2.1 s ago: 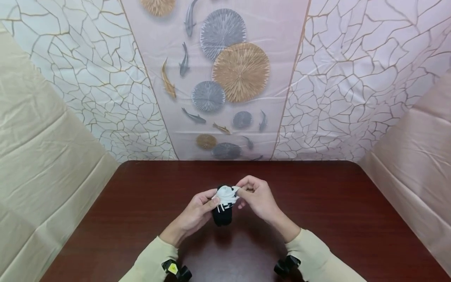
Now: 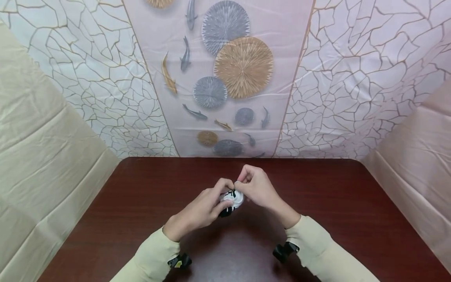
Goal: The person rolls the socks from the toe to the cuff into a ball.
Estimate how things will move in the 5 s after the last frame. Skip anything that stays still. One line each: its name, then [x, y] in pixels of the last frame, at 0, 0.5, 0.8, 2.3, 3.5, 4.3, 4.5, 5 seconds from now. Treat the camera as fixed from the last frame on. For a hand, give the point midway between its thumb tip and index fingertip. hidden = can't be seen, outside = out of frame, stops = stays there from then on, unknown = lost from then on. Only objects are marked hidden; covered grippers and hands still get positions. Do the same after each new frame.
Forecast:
black and white sock bundle: [230, 201] [230, 199] [229, 197] [228, 202] [225, 195] [228, 194] [229, 186] [231, 168]
left hand: [239, 196] [240, 195] [235, 193] [237, 194] [232, 185] [238, 184] [236, 180] [240, 180]
right hand: [243, 183] [243, 183] [243, 185] [241, 188] [237, 183] [237, 189] [239, 181] [246, 169]

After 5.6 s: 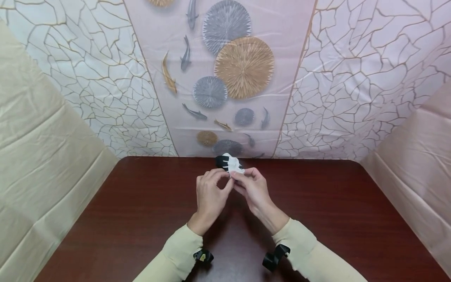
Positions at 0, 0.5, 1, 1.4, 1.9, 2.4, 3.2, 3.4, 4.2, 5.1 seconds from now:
black and white sock bundle: [230, 165] [230, 167] [230, 167] [231, 172] [229, 172] [230, 171] [228, 173] [228, 175] [230, 178] [231, 187]
left hand: [236, 176] [228, 175] [228, 172] [230, 172] [223, 171] [219, 167] [216, 165] [217, 167] [218, 169] [232, 181]
right hand: [242, 173] [240, 174] [240, 175] [239, 178] [238, 178] [242, 177] [242, 179] [241, 179] [243, 181] [242, 185]

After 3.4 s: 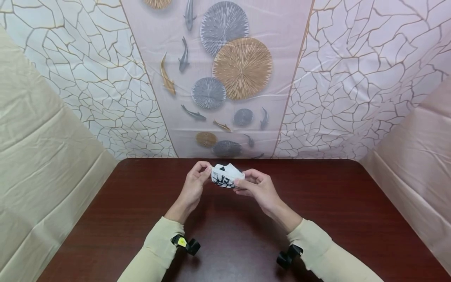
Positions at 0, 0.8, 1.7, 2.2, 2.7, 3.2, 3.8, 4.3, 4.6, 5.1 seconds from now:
black and white sock bundle: [227, 175] [229, 179] [230, 187] [227, 194] [227, 202] [227, 198] [227, 203] [227, 205] [220, 204] [220, 195]
left hand: [216, 168] [217, 170] [231, 182] [230, 191] [229, 196] [229, 191] [227, 189] [226, 191] [223, 189] [222, 182]
right hand: [241, 179] [243, 182] [242, 185] [237, 192] [238, 200] [240, 195] [242, 207] [244, 203] [241, 199] [234, 196]

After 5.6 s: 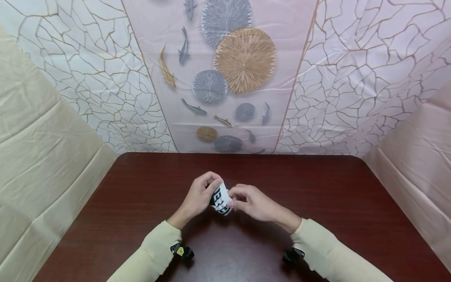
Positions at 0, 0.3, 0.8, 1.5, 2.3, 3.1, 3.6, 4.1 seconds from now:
black and white sock bundle: [221, 198] [223, 197] [228, 186] [226, 191] [227, 190] [230, 197] [227, 193] [231, 192]
left hand: [227, 181] [226, 180] [230, 181] [227, 191] [234, 189] [237, 189] [231, 180] [230, 182]
right hand: [232, 202] [233, 193] [238, 183] [240, 199] [242, 196] [240, 192] [237, 191] [239, 184]

